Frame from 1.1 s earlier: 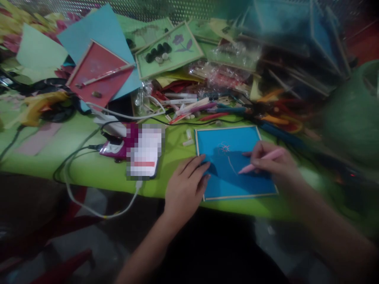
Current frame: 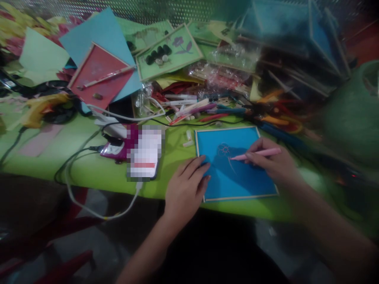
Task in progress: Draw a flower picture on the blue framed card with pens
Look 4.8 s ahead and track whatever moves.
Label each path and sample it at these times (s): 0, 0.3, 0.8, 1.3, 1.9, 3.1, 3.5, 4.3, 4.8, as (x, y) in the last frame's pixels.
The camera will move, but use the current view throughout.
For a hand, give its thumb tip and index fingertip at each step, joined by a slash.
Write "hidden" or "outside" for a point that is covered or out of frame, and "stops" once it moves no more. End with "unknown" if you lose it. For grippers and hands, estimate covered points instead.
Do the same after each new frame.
pink pen: (256, 155) (257, 156) (259, 161) (263, 160) (264, 163) (264, 164) stops
right hand: (243, 152)/(250, 156) (243, 154)/(251, 158) (245, 158)/(253, 162) (248, 158)/(257, 163) (250, 159)/(259, 164) (248, 161)/(259, 167) (249, 161)/(261, 168) (250, 163)/(259, 168) (250, 164)/(260, 170)

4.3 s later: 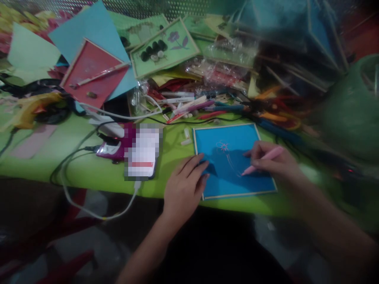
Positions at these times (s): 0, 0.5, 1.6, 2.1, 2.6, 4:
pink pen: (262, 162) (262, 163) (258, 161) (257, 161) (255, 161) (241, 157)
right hand: (248, 160)/(258, 165) (248, 161)/(259, 167) (241, 163)/(250, 164) (242, 163)/(249, 164) (239, 163)/(248, 164) (226, 159)/(234, 160)

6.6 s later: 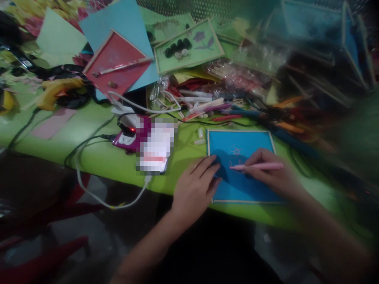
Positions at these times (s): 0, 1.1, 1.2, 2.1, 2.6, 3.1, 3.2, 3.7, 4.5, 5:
pink pen: (257, 166) (257, 162) (256, 162) (256, 166) (261, 165) (281, 173) (284, 176) (281, 176) (284, 169) (289, 169)
right hand: (240, 166)/(249, 169) (240, 161)/(248, 163) (239, 161)/(246, 163) (241, 166)/(249, 168) (246, 164)/(253, 167) (264, 170)/(271, 175) (266, 171)/(272, 177) (263, 173)/(268, 177) (268, 163)/(274, 168) (276, 163)/(280, 168)

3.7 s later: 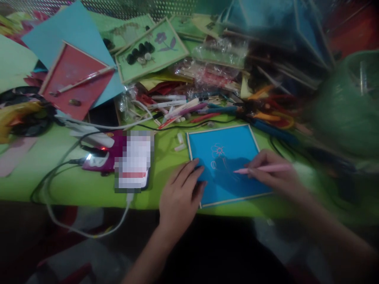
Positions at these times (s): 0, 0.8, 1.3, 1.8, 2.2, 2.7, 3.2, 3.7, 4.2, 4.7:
pink pen: (262, 169) (265, 161) (270, 160) (266, 162) (263, 162) (262, 158) (268, 157) (272, 157) (284, 154) (283, 152)
left hand: (203, 180)/(205, 168) (202, 180)/(205, 168) (202, 180)/(204, 169) (202, 180)/(204, 169) (202, 180)/(204, 169) (202, 180)/(204, 169) (202, 180)/(204, 169) (202, 180)/(204, 169) (202, 180)/(204, 169) (202, 187)/(208, 185)
right hand: (245, 169)/(252, 171) (249, 158)/(256, 162) (257, 156)/(262, 160) (252, 161)/(257, 163) (249, 161)/(254, 163) (250, 156)/(254, 158) (255, 154)/(260, 157) (257, 156)/(262, 159) (267, 150)/(271, 148) (270, 149)/(268, 148)

